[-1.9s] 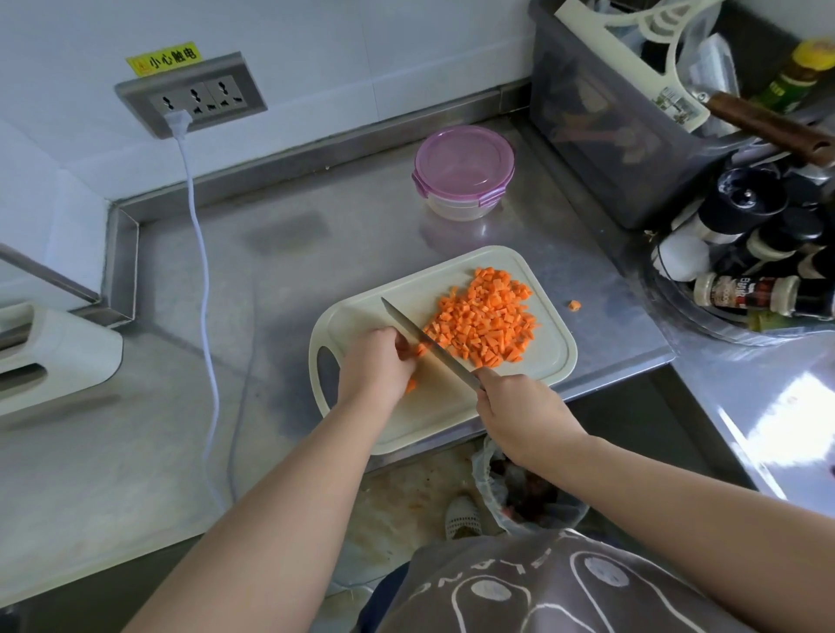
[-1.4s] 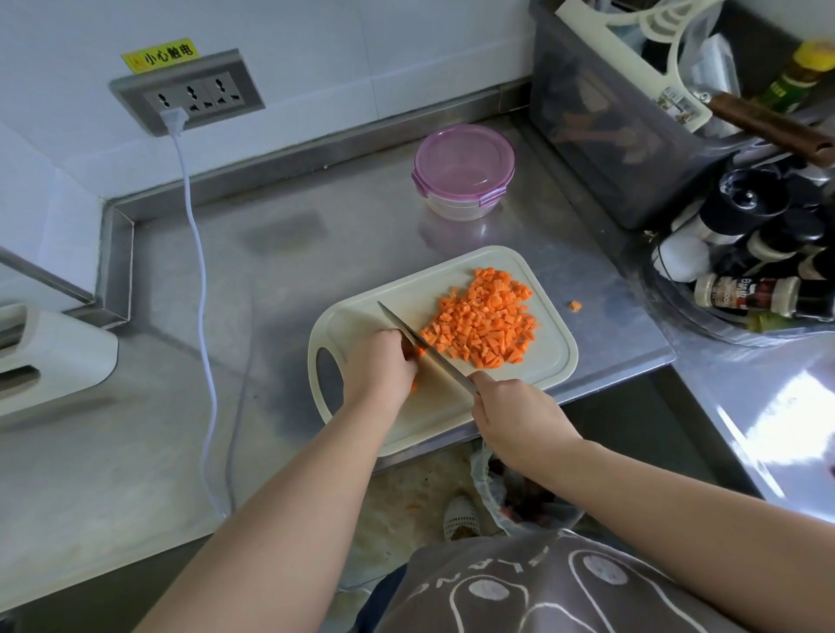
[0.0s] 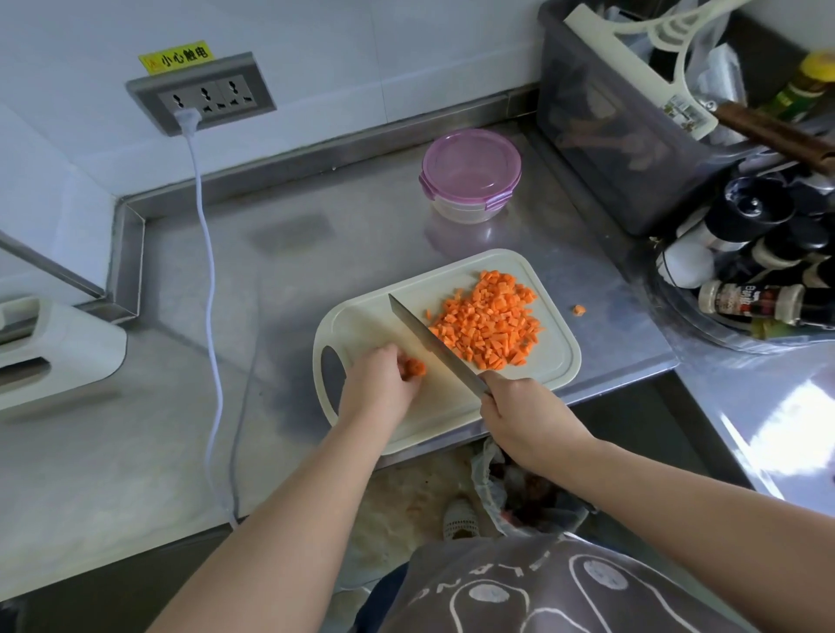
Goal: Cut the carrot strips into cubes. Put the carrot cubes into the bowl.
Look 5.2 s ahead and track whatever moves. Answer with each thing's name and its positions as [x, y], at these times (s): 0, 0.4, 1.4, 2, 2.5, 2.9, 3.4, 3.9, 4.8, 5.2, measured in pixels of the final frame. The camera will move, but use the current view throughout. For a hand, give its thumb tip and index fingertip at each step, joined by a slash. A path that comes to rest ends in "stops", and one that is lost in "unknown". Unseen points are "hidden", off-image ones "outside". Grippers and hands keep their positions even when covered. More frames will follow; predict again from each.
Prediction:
black-handled kitchen knife: [465, 373] [457, 374] [453, 373] [453, 375] [518, 345] [534, 342] [591, 249] [582, 239] [637, 256] [637, 256]
purple clip-on lid: [471, 166] [471, 166] [471, 166] [471, 166] [471, 166] [471, 166] [471, 166] [471, 166] [433, 172] [402, 121]
clear plastic bowl: [470, 197] [470, 197] [470, 197] [470, 197] [470, 197] [470, 197] [470, 197] [470, 197] [432, 185] [403, 130]
left hand: [418, 364]/[407, 365] [420, 356]/[407, 354] [412, 358]/[407, 355] [420, 356]/[413, 354] [360, 301]/[368, 291] [428, 319]/[457, 314] [411, 280]/[437, 275] [440, 205]/[418, 208] [397, 211]/[386, 191] [323, 134]/[347, 144]
right hand: [483, 388]/[480, 394] [484, 395]/[475, 388] [476, 390]/[470, 381] [484, 404]/[471, 387] [533, 351]/[517, 340] [568, 360]/[545, 350] [596, 285]/[601, 265] [586, 247]/[581, 230] [476, 170]/[486, 185] [468, 78]/[460, 125]

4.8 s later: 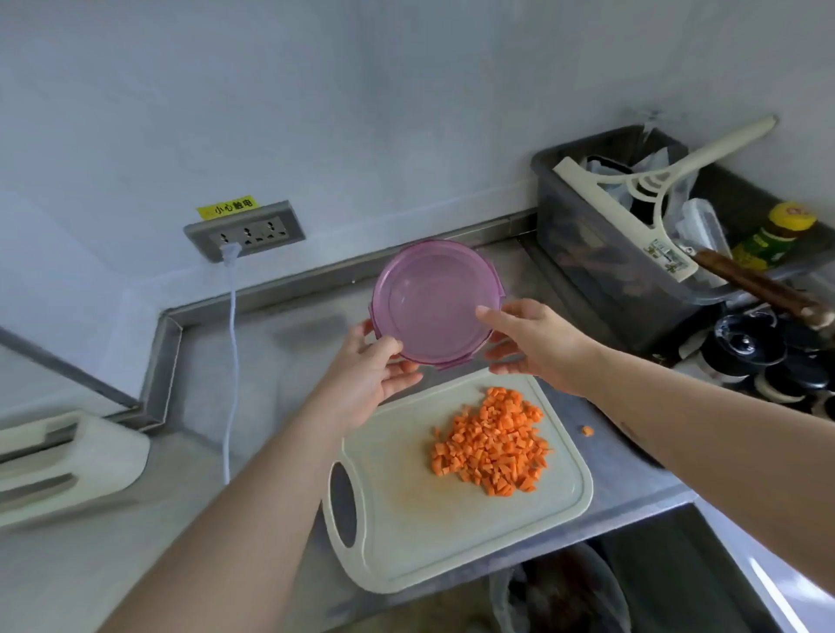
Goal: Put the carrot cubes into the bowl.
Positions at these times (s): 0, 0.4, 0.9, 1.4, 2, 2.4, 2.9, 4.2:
purple clip-on lid: [437, 301] [404, 276] [402, 259] [356, 211] [371, 209] [381, 245] [345, 328] [427, 321]
clear plastic bowl: [437, 311] [406, 282] [405, 263] [362, 219] [378, 216] [388, 250] [356, 331] [360, 440]
left hand: [403, 343]/[393, 320] [336, 300]/[356, 303] [332, 285]/[344, 280] [315, 249]/[316, 260] [345, 264]/[342, 218] [305, 245]/[323, 241] [299, 328]/[304, 322] [341, 455]/[341, 440]
right hand: [474, 310]/[485, 317] [459, 257]/[455, 286] [460, 229]/[502, 238] [433, 222]/[458, 255] [456, 228]/[510, 248] [465, 228]/[489, 238] [399, 306]/[422, 320] [487, 331]/[484, 340]

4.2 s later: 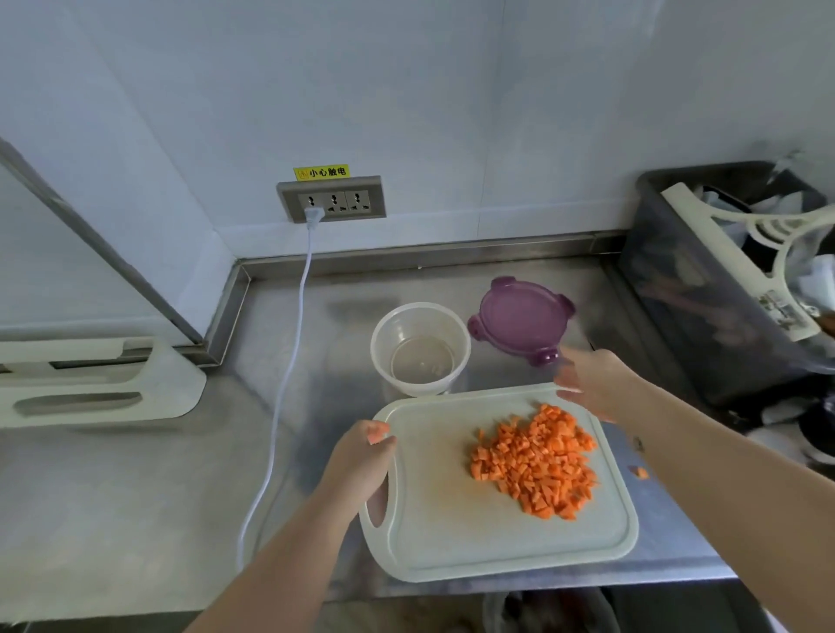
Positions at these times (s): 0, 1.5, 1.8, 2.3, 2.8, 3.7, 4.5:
cream plastic cutting board: [496, 483] [455, 347] [373, 338] [264, 318] [345, 342] [404, 333] [399, 326]
clear plastic bowl: [420, 348] [420, 348] [420, 348] [441, 362] [483, 426] [489, 445] [489, 445]
pile of carrot cubes: [538, 461] [516, 331] [438, 311] [358, 305] [413, 330] [452, 353] [453, 358]
left hand: [388, 438]/[388, 423] [374, 409]/[379, 396] [390, 366]/[392, 347] [317, 361]/[314, 335] [368, 379]/[366, 355] [403, 384]/[407, 365] [404, 385]/[410, 367]
right hand: [557, 349]/[550, 358] [582, 365]/[574, 360] [506, 336]/[497, 330] [470, 383]/[437, 360] [526, 464]/[498, 438] [523, 382]/[493, 369] [504, 356]/[478, 347]

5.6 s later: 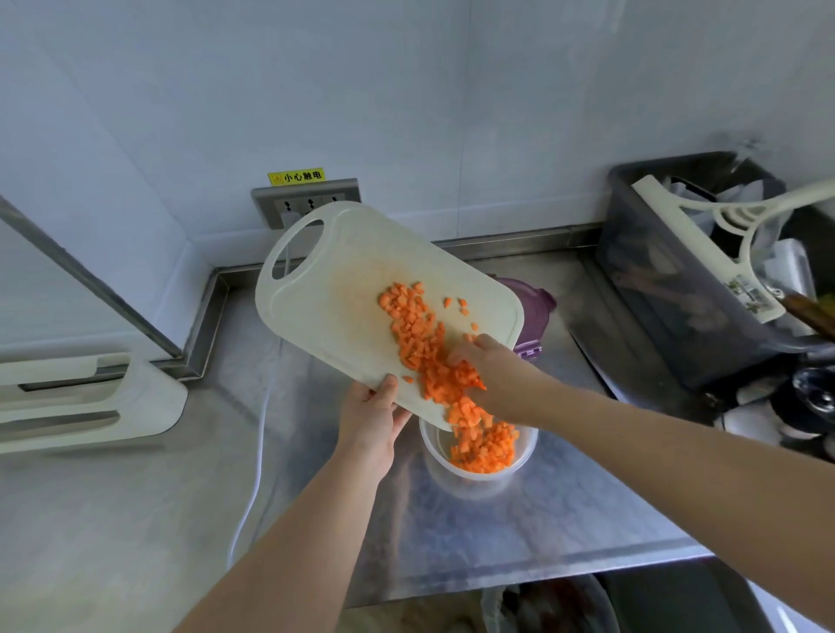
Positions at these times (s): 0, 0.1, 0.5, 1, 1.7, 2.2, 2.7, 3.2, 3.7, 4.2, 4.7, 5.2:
cream plastic cutting board: [389, 313] [389, 315] [395, 308] [402, 305] [404, 300] [394, 295] [391, 284] [399, 277] [401, 306] [390, 334] [424, 398] [423, 458]
clear plastic bowl: [479, 441] [479, 441] [479, 441] [479, 441] [479, 441] [479, 441] [479, 441] [479, 441] [479, 441] [484, 415] [621, 297] [449, 429]
pile of carrot cubes: [446, 378] [449, 388] [459, 404] [482, 444] [482, 444] [482, 444] [482, 444] [482, 444] [482, 444] [488, 430] [619, 320] [459, 449]
left hand: [394, 377]/[397, 359] [395, 377]/[396, 359] [402, 376]/[407, 359] [415, 382]/[415, 364] [411, 374]/[413, 356] [402, 371]/[404, 351] [401, 364]/[403, 341] [410, 361]/[414, 343] [408, 367]/[410, 351] [369, 373]/[369, 367] [438, 440]/[436, 437] [425, 508]/[424, 519]
right hand: [465, 384]/[444, 352] [468, 401]/[445, 366] [438, 321]/[418, 303] [410, 382]/[410, 361] [444, 313]/[430, 297] [488, 359]/[465, 341] [505, 397]/[489, 392] [456, 406]/[442, 406] [526, 345]/[530, 338] [533, 426]/[511, 420] [659, 340]/[641, 317] [500, 435]/[484, 430]

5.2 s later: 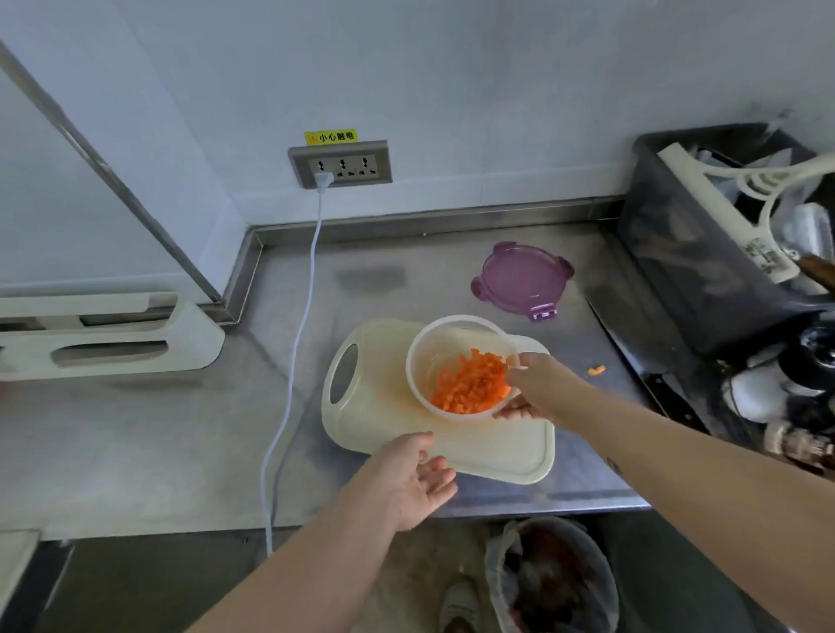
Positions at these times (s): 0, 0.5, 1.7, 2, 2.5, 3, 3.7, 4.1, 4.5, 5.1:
cream plastic cutting board: [437, 402] [437, 402] [437, 402] [437, 402] [437, 402] [437, 402] [437, 402] [437, 402] [436, 396] [419, 401]
purple clip-on lid: [523, 279] [520, 274] [539, 238] [439, 384] [439, 386] [441, 388] [444, 389] [455, 330] [491, 273] [491, 273]
clear plastic bowl: [463, 368] [440, 388] [440, 388] [439, 394] [439, 394] [440, 394] [444, 396] [455, 340] [489, 288] [489, 288]
pile of carrot cubes: [472, 384] [450, 400] [449, 401] [449, 401] [449, 401] [449, 401] [449, 401] [460, 349] [487, 296] [487, 296]
left hand: [438, 438]/[436, 452] [397, 407]/[397, 382] [380, 381]/[386, 364] [354, 337]/[362, 341] [386, 367]/[386, 348] [386, 369]/[385, 351] [448, 445]/[444, 365] [435, 381]/[395, 340] [434, 409]/[412, 366] [533, 447]/[514, 398]
right hand: [510, 380]/[496, 375] [535, 313]/[534, 307] [516, 292]/[514, 286] [501, 378]/[502, 371] [483, 380]/[487, 375] [488, 386]/[483, 395] [444, 343]/[428, 335] [487, 334]/[487, 344] [536, 346]/[533, 347] [601, 405]/[608, 371]

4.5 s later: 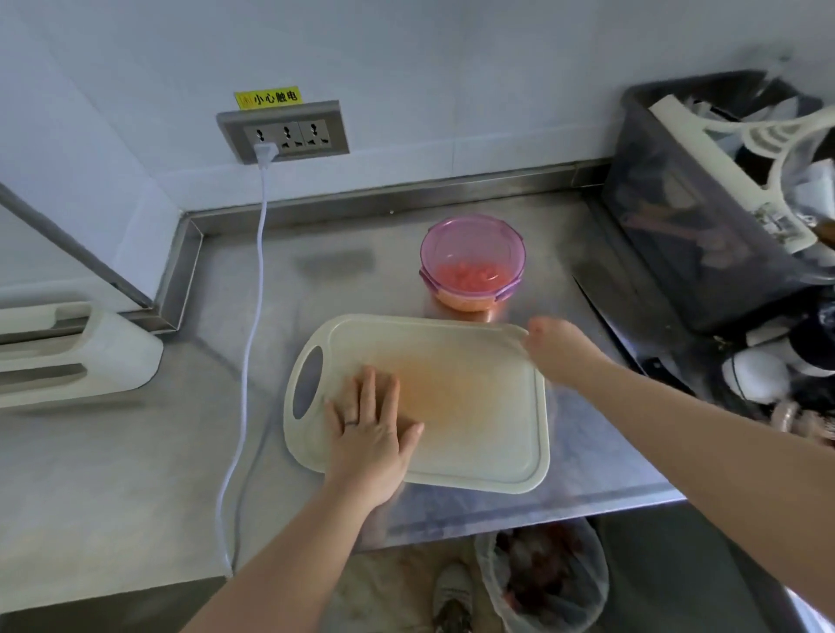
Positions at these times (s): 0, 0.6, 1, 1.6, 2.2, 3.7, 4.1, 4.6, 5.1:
cream plastic cutting board: [417, 402] [399, 411] [405, 410] [388, 407] [388, 407] [388, 407] [388, 407] [388, 407] [407, 404]
single carrot piece: hidden hidden [604, 421] [614, 429] [625, 463] hidden hidden hidden hidden
small carrot scraps: [591, 359] [591, 359] [588, 384] [583, 428] [608, 456] hidden hidden hidden hidden
left hand: [416, 417]/[389, 369] [530, 454]/[504, 397] [558, 445]/[539, 391] [556, 402]/[558, 364] [602, 452]/[615, 422] [597, 454]/[645, 482] [617, 477]/[650, 489] [601, 459]/[630, 477] [476, 470]/[473, 415]
right hand: [526, 338]/[523, 338] [600, 399]/[605, 360] [592, 381]/[581, 345] [627, 428]/[592, 403] [688, 440]/[654, 426] [654, 550]/[631, 556] [656, 558]/[640, 563] [680, 494]/[715, 543] [678, 433]/[647, 389]

